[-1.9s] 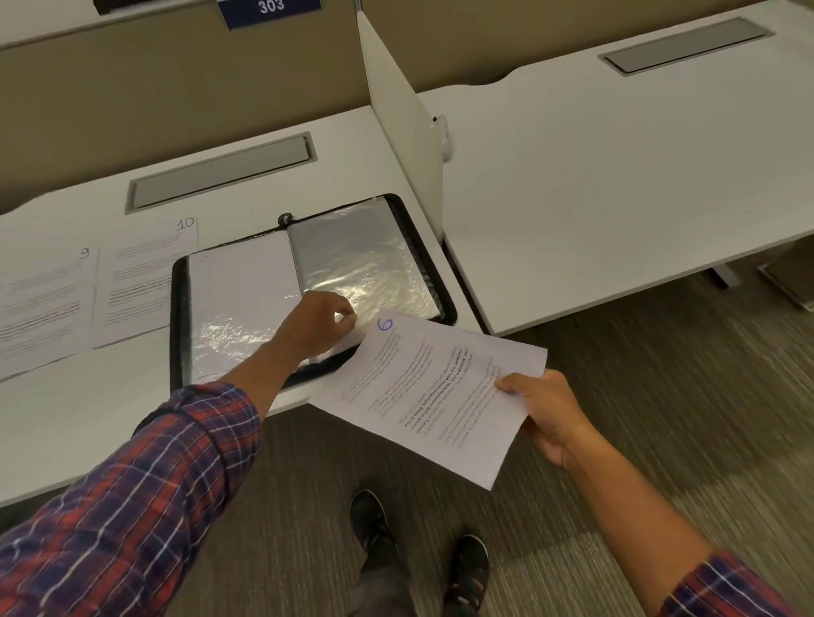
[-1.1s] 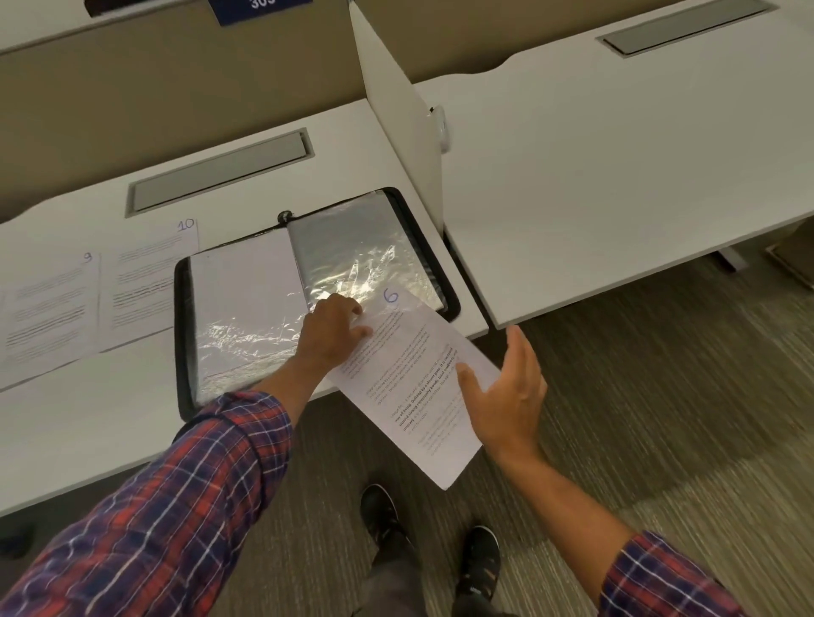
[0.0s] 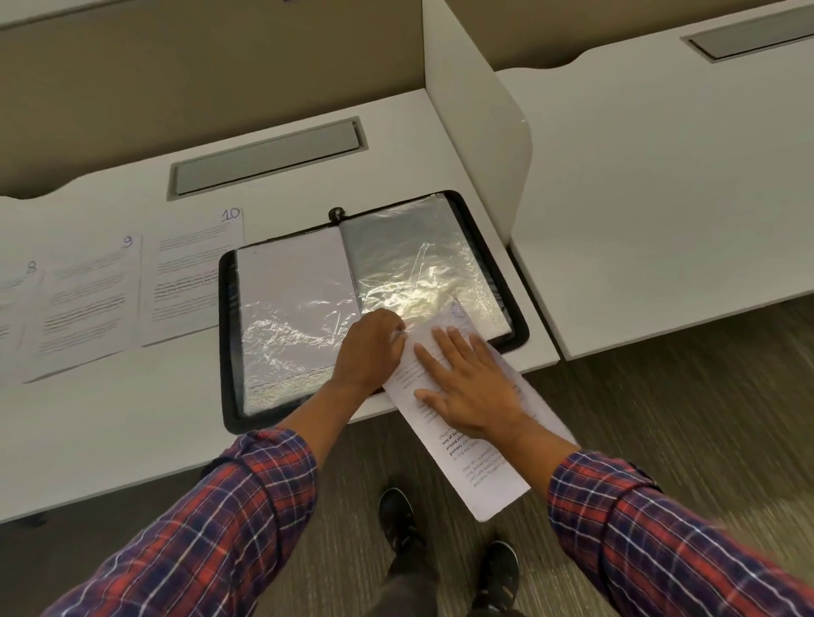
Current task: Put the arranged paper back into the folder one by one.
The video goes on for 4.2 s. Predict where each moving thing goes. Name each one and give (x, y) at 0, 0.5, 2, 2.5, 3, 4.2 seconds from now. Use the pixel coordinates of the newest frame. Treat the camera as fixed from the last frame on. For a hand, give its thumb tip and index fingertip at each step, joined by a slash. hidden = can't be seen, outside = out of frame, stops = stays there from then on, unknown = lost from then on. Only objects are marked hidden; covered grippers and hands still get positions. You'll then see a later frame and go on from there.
printed sheet numbered 6: (473, 413) (457, 403) (451, 392) (449, 383) (427, 327) (410, 273)
left hand: (402, 334)/(400, 330) (407, 349)/(410, 343) (430, 341)/(427, 345) (430, 337)/(427, 346) (432, 334)/(428, 342) (423, 332)/(424, 336)
right hand: (419, 387)/(423, 337) (394, 366)/(403, 318) (522, 410)/(522, 403) (499, 436)/(498, 425) (471, 375)/(471, 366) (442, 320)/(434, 329)

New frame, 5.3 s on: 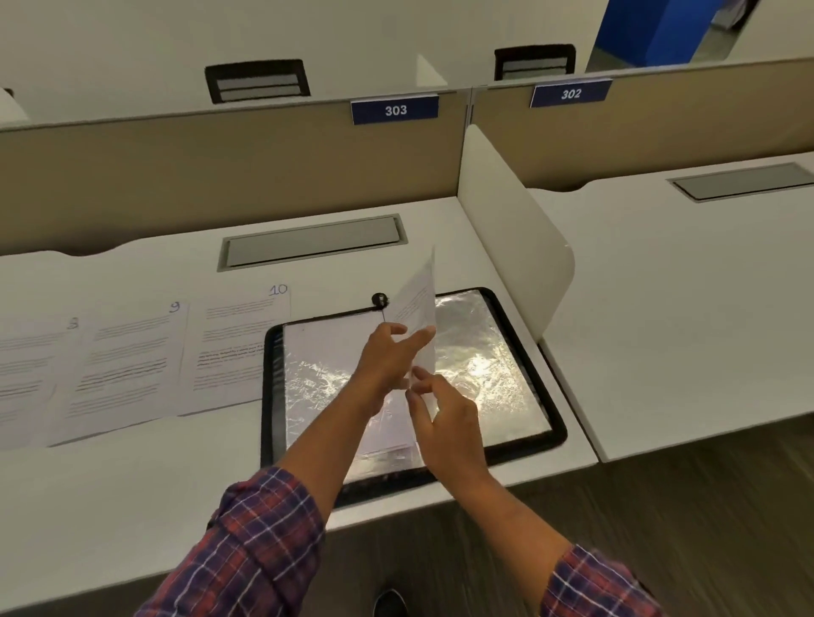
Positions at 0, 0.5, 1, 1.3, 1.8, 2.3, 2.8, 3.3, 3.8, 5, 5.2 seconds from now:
printed sheet numbered 6: (412, 318) (336, 376) (342, 384) stops
clear plastic folder sleeve: (412, 324) (337, 388) (345, 393) stops
left hand: (427, 326)/(408, 328) (301, 393)/(297, 378) (294, 433)/(291, 409) (296, 452)/(285, 421) (244, 444)/(221, 412) (21, 479)/(4, 443) outside outside outside outside outside
right hand: (408, 391)/(410, 374) (356, 409)/(379, 375) (324, 453)/(339, 404) (313, 453)/(327, 408) (263, 428)/(269, 386) (81, 461)/(116, 411) outside outside outside outside outside

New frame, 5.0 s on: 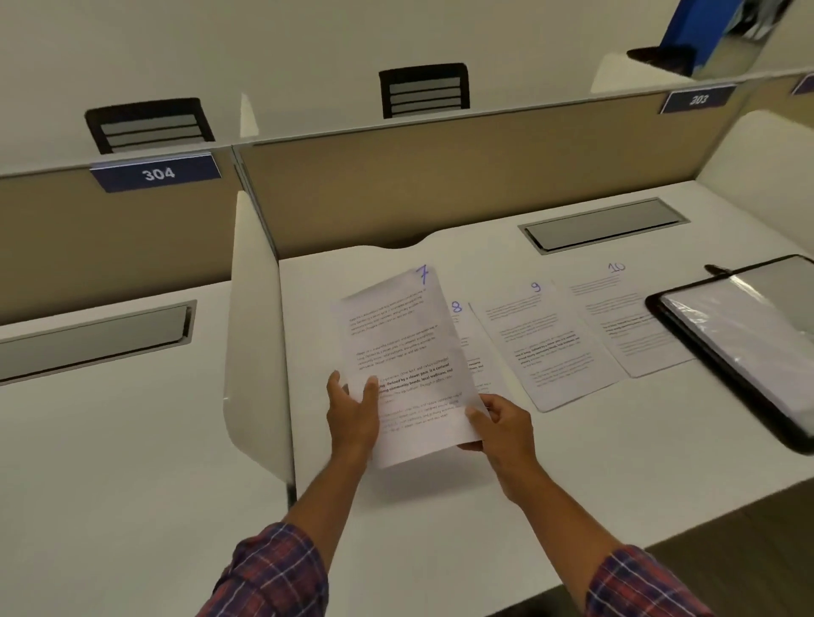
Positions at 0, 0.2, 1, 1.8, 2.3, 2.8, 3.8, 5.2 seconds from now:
printed sheet numbered 7: (407, 365) (466, 363) (760, 374) outside outside outside outside outside
clear plastic folder sleeve: (791, 293) (791, 293) (791, 293) (791, 293) (791, 293) (768, 319) (791, 316) (783, 314)
left hand: (373, 380)/(343, 374) (435, 386)/(435, 379) (765, 393)/(746, 375) outside outside outside outside outside
right hand: (471, 410)/(467, 402) (538, 412)/(539, 402) outside outside outside outside outside outside

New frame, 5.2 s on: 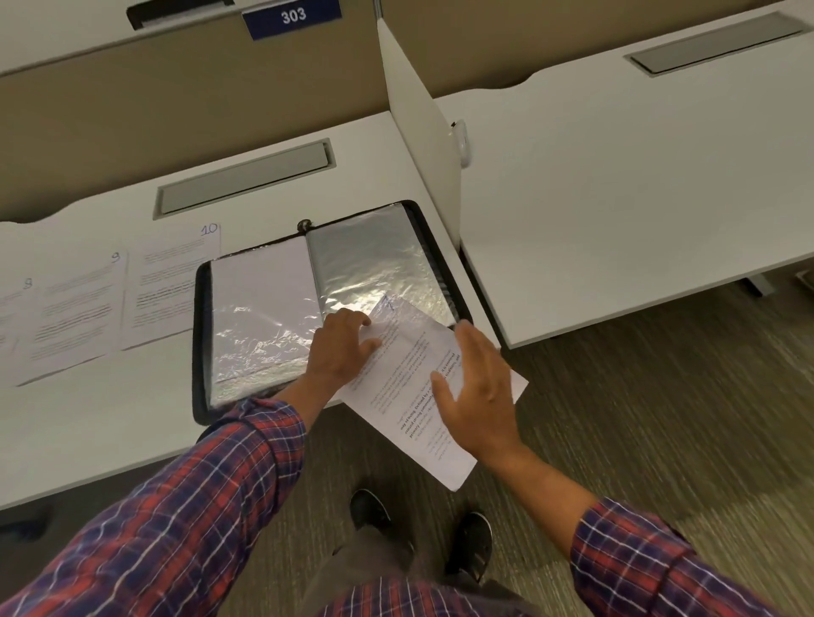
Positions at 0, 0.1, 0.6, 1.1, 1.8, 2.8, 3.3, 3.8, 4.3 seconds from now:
printed sheet numbered 7: (420, 388) (423, 386) (426, 384) (400, 377) (397, 366) (390, 370) (393, 355) (393, 357) (373, 314)
left hand: (379, 342)/(367, 325) (379, 341)/(367, 327) (374, 335)/(364, 325) (345, 332)/(342, 330) (353, 337)/(352, 337) (379, 340)/(379, 336) (378, 337)/(377, 343) (379, 336)/(378, 342) (373, 336)/(372, 336)
right hand: (433, 374)/(459, 325) (399, 374)/(406, 327) (379, 373)/(376, 346) (365, 363)/(372, 321) (347, 359)/(359, 329) (441, 351)/(448, 351) (445, 343)/(445, 352) (421, 410)/(428, 402) (397, 360)/(404, 352)

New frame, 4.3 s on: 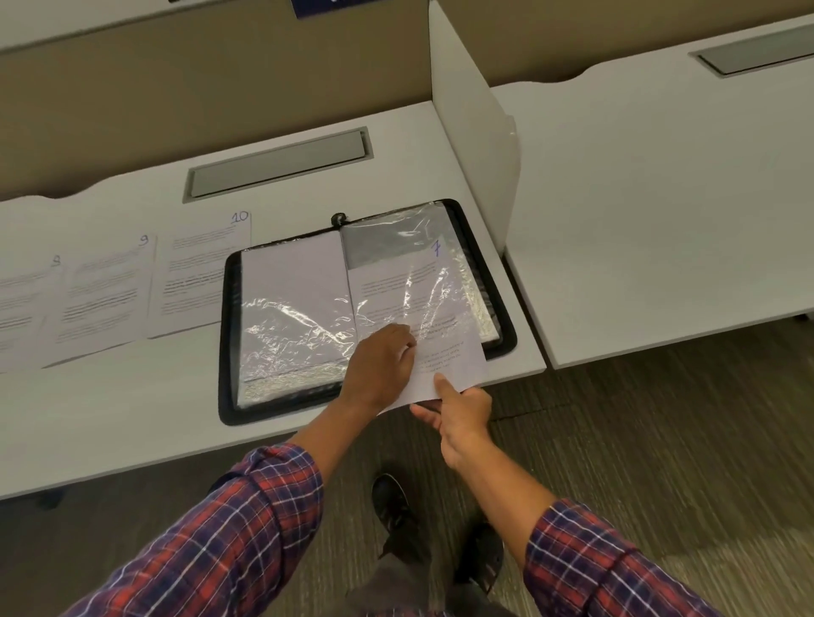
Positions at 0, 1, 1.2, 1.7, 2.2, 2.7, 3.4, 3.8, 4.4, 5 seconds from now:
printed sheet numbered 7: (415, 324) (400, 268) (403, 272) (402, 275) (339, 245) (285, 301) (294, 302) (277, 310) stops
clear plastic folder sleeve: (413, 282) (406, 276) (407, 278) (407, 279) (339, 252) (286, 312) (295, 312) (277, 319) stops
left hand: (413, 347)/(411, 347) (406, 343)/(410, 337) (407, 343)/(410, 337) (419, 348)/(417, 340) (322, 248)/(327, 266) (248, 317)/(245, 309) (259, 357)/(257, 325) (247, 368)/(243, 331) (121, 409)/(111, 365) outside
right hand: (437, 375)/(444, 366) (423, 327)/(416, 336) (453, 331)/(444, 336) (461, 309)/(457, 317) (319, 315)/(328, 287) (311, 322)/(332, 295) (303, 355)/(325, 315) (270, 369)/(307, 326) (155, 407)/(195, 360) outside/(33, 353)

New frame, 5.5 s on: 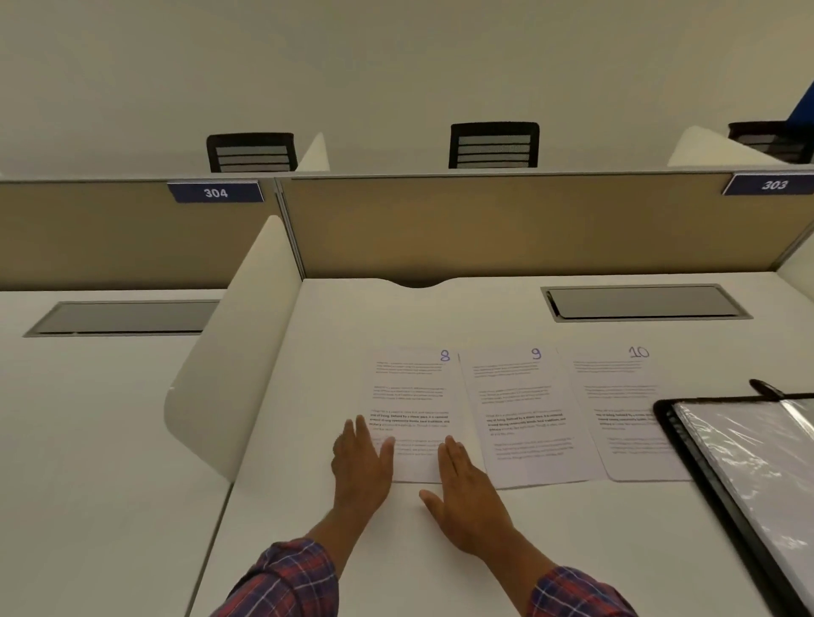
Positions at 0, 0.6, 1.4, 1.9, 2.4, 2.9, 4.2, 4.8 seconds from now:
printed sheet numbered 8: (411, 413) (408, 413) (417, 410) (518, 451) (737, 530) outside outside outside
left hand: (389, 439)/(356, 419) (367, 406)/(370, 408) (375, 421)/(379, 410) (488, 473)/(494, 461) (732, 550)/(728, 536) outside outside outside
right hand: (425, 485)/(449, 439) (422, 483)/(438, 438) (479, 465)/(495, 462) (581, 542)/(578, 532) outside outside outside outside

